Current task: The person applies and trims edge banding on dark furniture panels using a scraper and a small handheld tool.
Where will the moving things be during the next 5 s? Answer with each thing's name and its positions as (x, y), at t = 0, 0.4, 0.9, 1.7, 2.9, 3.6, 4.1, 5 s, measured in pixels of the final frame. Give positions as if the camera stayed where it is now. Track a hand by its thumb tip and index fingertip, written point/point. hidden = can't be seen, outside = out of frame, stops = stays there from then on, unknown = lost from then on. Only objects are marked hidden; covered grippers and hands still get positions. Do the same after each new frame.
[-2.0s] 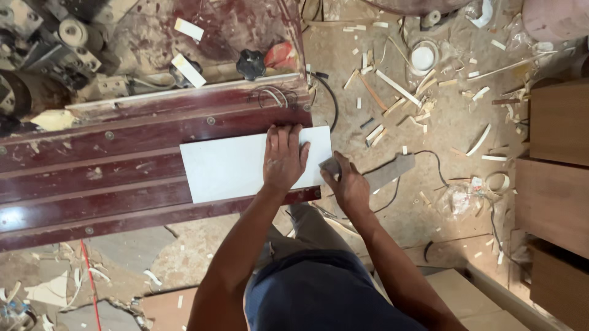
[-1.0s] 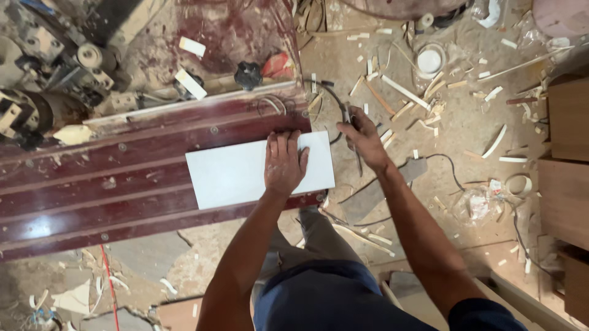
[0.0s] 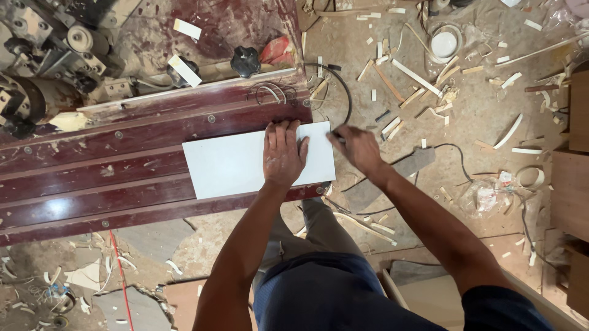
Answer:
rectangular panel, white on one face and dark on the other: (259, 161) (260, 161) (257, 158) (255, 156) (259, 150) (95, 148) (139, 148) (146, 127)
slotted metal scraper: (339, 139) (351, 158) (344, 184) (333, 152) (333, 224) (212, 154) (239, 134) (73, 304)
left hand: (307, 139)/(294, 120) (307, 141)/(296, 122) (307, 138)/(296, 118) (304, 138)/(293, 118) (327, 188)/(312, 147) (26, 173)/(39, 154) (60, 171)/(85, 157) (90, 147)/(108, 136)
right hand: (330, 136)/(340, 138) (343, 154)/(349, 150) (332, 184)/(336, 181) (331, 156)/(341, 153) (352, 151)/(348, 150) (292, 110)/(294, 110) (299, 121)/(309, 109) (192, 149)/(177, 115)

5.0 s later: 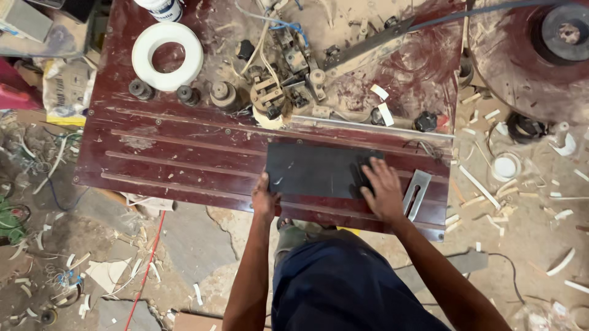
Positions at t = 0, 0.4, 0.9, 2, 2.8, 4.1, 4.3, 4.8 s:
rectangular panel, white on one face and dark on the other: (324, 170) (345, 178) (378, 176) (383, 194) (328, 197) (291, 171) stops
left hand: (265, 175)/(271, 171) (304, 176)/(287, 162) (339, 168)/(325, 155) (342, 192)/(324, 182) (286, 189)/(271, 180) (255, 167)/(244, 155) (254, 169)/(242, 157) (250, 163)/(239, 152)
right hand: (363, 190)/(367, 167) (362, 209)/(365, 179) (394, 212)/(399, 183) (396, 234)/(402, 206) (344, 234)/(350, 208) (316, 203)/(314, 179) (316, 201)/(315, 177) (312, 198)/(310, 175)

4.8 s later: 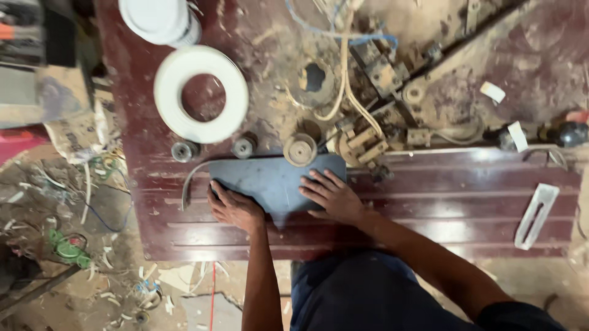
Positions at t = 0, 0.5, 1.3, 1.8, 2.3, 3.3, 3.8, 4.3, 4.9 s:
rectangular panel, white on one face and dark on the other: (277, 185) (274, 187) (268, 182) (278, 189) (281, 200) (290, 222) (278, 228) (266, 221) (280, 212)
left hand: (229, 190)/(212, 181) (226, 195)/(209, 188) (216, 189)/(197, 183) (225, 161)/(212, 169) (229, 176)/(212, 187) (208, 258)/(205, 246) (295, 221)/(291, 208) (233, 241)/(214, 203) (230, 219)/(212, 204)
right hand: (309, 212)/(301, 187) (308, 215)/(297, 191) (299, 214)/(287, 188) (302, 221)/(295, 194) (326, 204)/(344, 181) (352, 215)/(350, 213) (286, 209)/(287, 196) (313, 189)/(319, 171) (349, 185)/(346, 185)

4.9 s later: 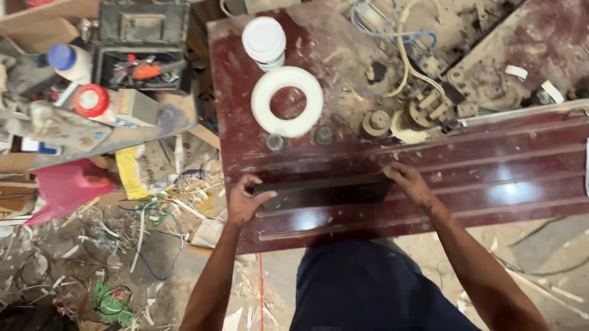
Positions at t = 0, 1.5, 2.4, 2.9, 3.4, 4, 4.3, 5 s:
rectangular panel, white on one face and dark on the other: (320, 191) (268, 171) (260, 201) (342, 218) (358, 226) (369, 238) (352, 233) (363, 236)
slotted metal scraper: (586, 167) (586, 167) (586, 167) (586, 167) (586, 167) (586, 167) outside outside
left hand: (275, 194)/(260, 181) (222, 155)/(210, 151) (201, 213)/(202, 208) (327, 226)/(314, 198) (329, 240)/(324, 226) (327, 247)/(335, 229) (306, 242)/(307, 225) (422, 245)/(422, 229)
right hand: (382, 170)/(377, 172) (293, 192)/(288, 172) (297, 201)/(301, 181) (386, 233)/(388, 216) (403, 210)/(405, 206) (428, 213)/(415, 210) (510, 192)/(537, 185) (455, 256)/(449, 254)

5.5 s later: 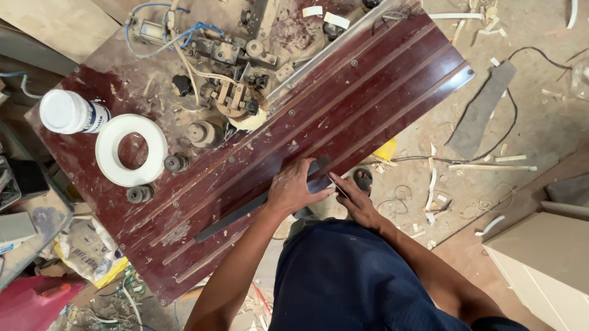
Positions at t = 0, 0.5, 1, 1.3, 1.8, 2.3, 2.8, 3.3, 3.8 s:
rectangular panel, white on one face and dark on the other: (258, 202) (247, 195) (247, 194) (244, 196) (243, 197) (242, 194) (241, 196) (246, 193) (245, 191)
slotted metal scraper: (338, 187) (315, 183) (309, 180) (308, 181) (307, 176) (314, 163) (355, 152) (364, 156) (355, 155)
left hand: (331, 191)/(311, 158) (329, 179)/(300, 156) (326, 174)/(300, 158) (321, 171)/(301, 165) (321, 172)/(298, 162) (318, 169)/(296, 163) (314, 174)/(292, 159) (309, 175)/(291, 158) (308, 176)/(290, 160)
right hand: (339, 198)/(330, 174) (322, 194)/(320, 171) (321, 193)/(319, 171) (320, 194)/(318, 174) (316, 188)/(314, 170) (316, 189)/(312, 168) (318, 195)/(312, 167) (306, 197)/(298, 170) (303, 198)/(295, 172)

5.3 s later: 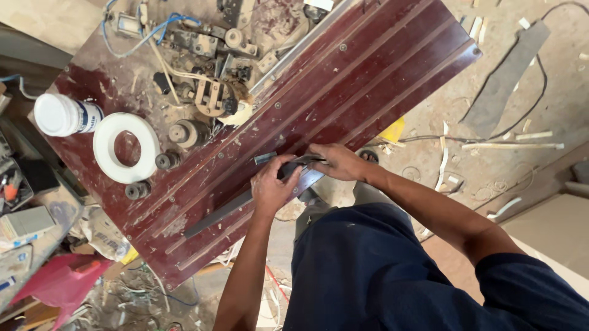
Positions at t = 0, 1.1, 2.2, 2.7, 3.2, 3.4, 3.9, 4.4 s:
rectangular panel, white on one face and dark on the other: (241, 200) (233, 198) (266, 209) (298, 169) (333, 127) (312, 181) (314, 181) (305, 193)
slotted metal scraper: (311, 161) (307, 161) (285, 181) (381, 194) (468, 182) (425, 160) (389, 141) (384, 132)
right hand: (310, 167)/(311, 156) (305, 167)/(310, 159) (286, 194)/(285, 182) (364, 191)/(364, 186) (443, 177)/(440, 169) (401, 168)/(402, 155) (373, 136)/(374, 132) (379, 117)/(373, 121)

